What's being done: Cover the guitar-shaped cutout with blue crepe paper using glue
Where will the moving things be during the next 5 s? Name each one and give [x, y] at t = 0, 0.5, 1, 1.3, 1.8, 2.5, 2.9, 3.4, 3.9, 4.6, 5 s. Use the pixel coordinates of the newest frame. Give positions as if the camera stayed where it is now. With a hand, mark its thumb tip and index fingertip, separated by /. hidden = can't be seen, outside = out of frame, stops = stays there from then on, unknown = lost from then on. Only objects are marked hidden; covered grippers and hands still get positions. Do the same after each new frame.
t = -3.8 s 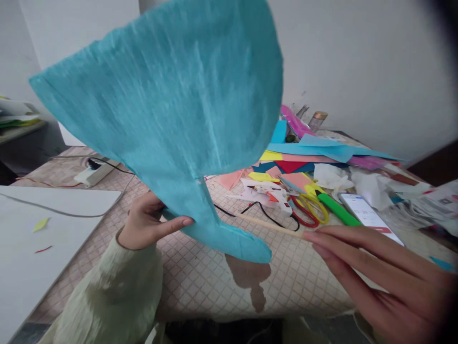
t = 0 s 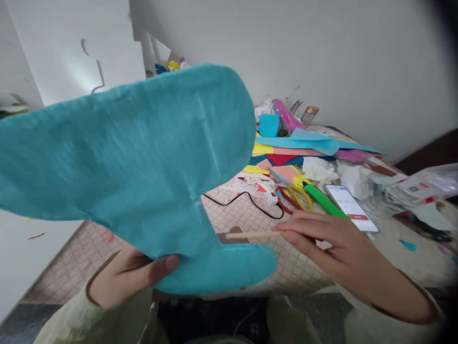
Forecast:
blue paper-covered guitar-shaped cutout: [163, 227] [159, 222] [166, 199] [180, 193] [176, 186] [177, 191] [181, 195] [181, 196] [181, 194] [170, 189] [172, 189]
thin wooden stick: [258, 234] [253, 239] [248, 213] [209, 245] [203, 219] [199, 225] [200, 231] [201, 239] [202, 247] [247, 216] [247, 227]
left hand: [180, 256]/[190, 244] [171, 251]/[184, 233] [173, 232]/[185, 220] [177, 217]/[182, 204] [178, 203]/[176, 182] [179, 204]/[180, 188] [180, 207]/[183, 194] [177, 212]/[177, 194] [178, 216]/[177, 193] [175, 206]/[173, 188] [177, 207]/[175, 190]
right hand: [287, 236]/[276, 238] [289, 238]/[277, 244] [265, 209]/[252, 209] [246, 203]/[228, 214] [245, 199]/[226, 210] [249, 219]/[224, 221] [250, 234]/[226, 233] [253, 249]/[228, 248] [253, 272]/[229, 261] [298, 236]/[270, 224] [318, 262]/[279, 245]

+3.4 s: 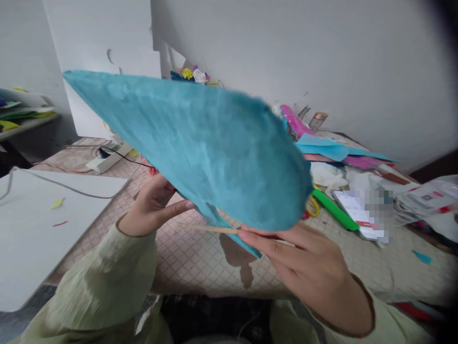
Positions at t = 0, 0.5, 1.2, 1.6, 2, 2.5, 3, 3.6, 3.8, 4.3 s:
blue paper-covered guitar-shaped cutout: [195, 191] [195, 189] [185, 184] [187, 184] [161, 168] [200, 200] [204, 203] [191, 198] [193, 198] [199, 205]
thin wooden stick: [213, 229] [214, 237] [255, 213] [255, 223] hidden hidden hidden hidden hidden hidden
left hand: [191, 205]/[191, 189] [192, 209]/[192, 187] [189, 200]/[188, 183] [190, 202]/[190, 185] [167, 193]/[157, 163] [190, 215]/[193, 177] [194, 216]/[197, 178] [187, 214]/[187, 184] [188, 213]/[188, 184] [194, 214]/[193, 187]
right hand: [262, 241]/[238, 239] [261, 263]/[239, 251] [305, 233]/[278, 221] [323, 256]/[286, 240] [298, 219]/[285, 211] [240, 217]/[235, 214] [234, 218]/[232, 224] [249, 234]/[242, 211] [250, 238]/[238, 216] [257, 242]/[242, 221]

